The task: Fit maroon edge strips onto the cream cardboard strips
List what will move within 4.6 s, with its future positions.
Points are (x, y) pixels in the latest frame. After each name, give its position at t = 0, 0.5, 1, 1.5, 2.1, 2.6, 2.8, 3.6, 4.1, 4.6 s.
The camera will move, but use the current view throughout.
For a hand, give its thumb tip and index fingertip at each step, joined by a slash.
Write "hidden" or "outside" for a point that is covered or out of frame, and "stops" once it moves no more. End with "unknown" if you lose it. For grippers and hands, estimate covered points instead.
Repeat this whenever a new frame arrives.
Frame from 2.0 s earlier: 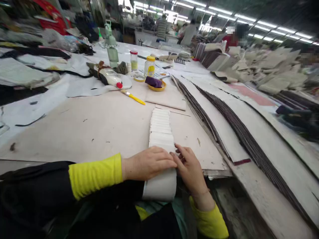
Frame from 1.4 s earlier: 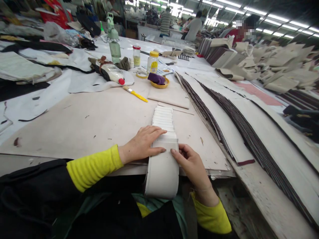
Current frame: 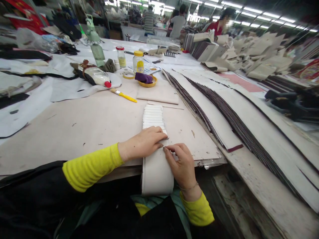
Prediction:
bunch of cream strips with maroon ends: (158, 171) (158, 171) (157, 170) (155, 171) (154, 170) (151, 170) (150, 171) (151, 171) stops
left hand: (163, 145)/(168, 140) (162, 147)/(167, 144) (162, 146)/(162, 144) (148, 147)/(151, 141) (148, 148)/(149, 144) (136, 153)/(146, 144) (136, 147)/(142, 144) (141, 134)/(143, 134) (151, 133)/(154, 123) (156, 137)/(164, 132)
right hand: (167, 150)/(165, 150) (168, 150)/(165, 150) (167, 148)/(168, 131) (163, 149)/(156, 138) (155, 146)/(150, 141) (150, 155)/(149, 143) (151, 154)/(149, 143) (153, 154)/(149, 142) stops

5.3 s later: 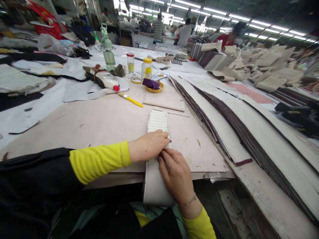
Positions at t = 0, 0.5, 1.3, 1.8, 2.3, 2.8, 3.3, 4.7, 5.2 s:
left hand: (164, 147)/(167, 148) (164, 145)/(165, 144) (153, 146)/(155, 142) (141, 147)/(152, 142) (144, 135)/(149, 132) (148, 132)/(147, 134) (155, 129)/(151, 132) (162, 147)/(165, 145) (165, 144)/(166, 141)
right hand: (162, 160)/(157, 151) (166, 151)/(170, 132) (157, 148)/(155, 139) (158, 150)/(157, 141) (161, 150)/(160, 141) (161, 150)/(160, 141) (162, 150)/(161, 141) (162, 154)/(161, 146) (166, 146)/(170, 131)

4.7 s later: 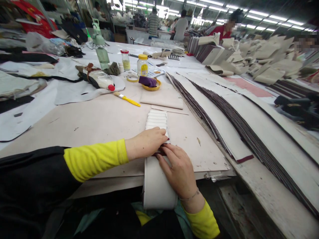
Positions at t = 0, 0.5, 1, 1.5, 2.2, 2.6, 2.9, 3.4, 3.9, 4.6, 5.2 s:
left hand: (161, 148)/(164, 145) (163, 145)/(164, 141) (156, 148)/(155, 140) (152, 151)/(152, 143) (144, 153)/(146, 144) (144, 164)/(144, 140) (148, 170)/(148, 140) (148, 167)/(147, 138) (159, 148)/(157, 148) (159, 150)/(160, 150) (160, 152)/(159, 152)
right hand: (161, 156)/(159, 148) (165, 147)/(169, 131) (159, 146)/(156, 139) (154, 147)/(153, 142) (152, 149)/(147, 144) (158, 145)/(155, 141) (174, 143)/(168, 141) (166, 156)/(167, 156) stops

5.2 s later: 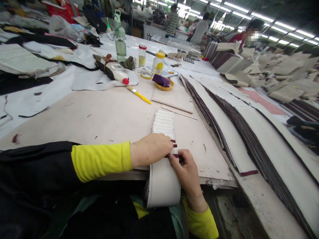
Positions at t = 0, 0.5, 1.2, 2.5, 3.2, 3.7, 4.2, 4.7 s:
left hand: (168, 150)/(166, 151) (169, 150)/(167, 149) (158, 136)/(158, 134) (155, 130)/(154, 131) (155, 137)/(151, 139) (164, 131)/(162, 127) (161, 139)/(171, 138) (170, 141)/(173, 142)
right hand: (171, 155)/(174, 157) (171, 155)/(173, 157) (172, 151)/(169, 142) (171, 153)/(168, 143) (171, 152)/(169, 143) stops

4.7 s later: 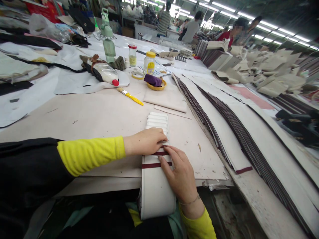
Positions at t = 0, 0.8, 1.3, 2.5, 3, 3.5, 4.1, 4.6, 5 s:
left hand: (163, 144)/(167, 145) (159, 149)/(160, 145) (152, 149)/(154, 144) (140, 144)/(144, 142) (145, 137)/(145, 137) (161, 133)/(160, 131) (159, 139)/(166, 138) (160, 144)/(163, 144) (156, 142)/(158, 140)
right hand: (162, 158)/(163, 148) (163, 154)/(167, 137) (154, 150)/(154, 140) (156, 150)/(153, 144) (157, 149)/(153, 143) (160, 149)/(157, 145) (165, 149)/(168, 144) (166, 149)/(173, 133) (165, 149)/(166, 133)

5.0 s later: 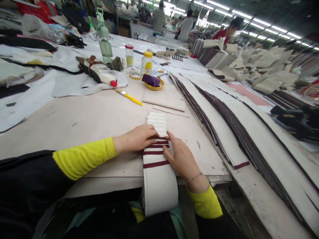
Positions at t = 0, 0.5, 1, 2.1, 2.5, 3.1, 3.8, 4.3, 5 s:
bunch of cream strips with maroon ends: (159, 181) (159, 181) (159, 180) (160, 184) (157, 191) (146, 201) (142, 191) outside outside
left hand: (156, 141)/(158, 140) (151, 142)/(154, 139) (143, 142)/(149, 140) (152, 180)/(155, 156) (149, 187)/(152, 171) (140, 183)/(142, 170) (134, 183)/(136, 167) unknown
right hand: (166, 147)/(166, 132) (157, 144)/(153, 137) (156, 145)/(150, 139) (162, 165)/(154, 154) unknown

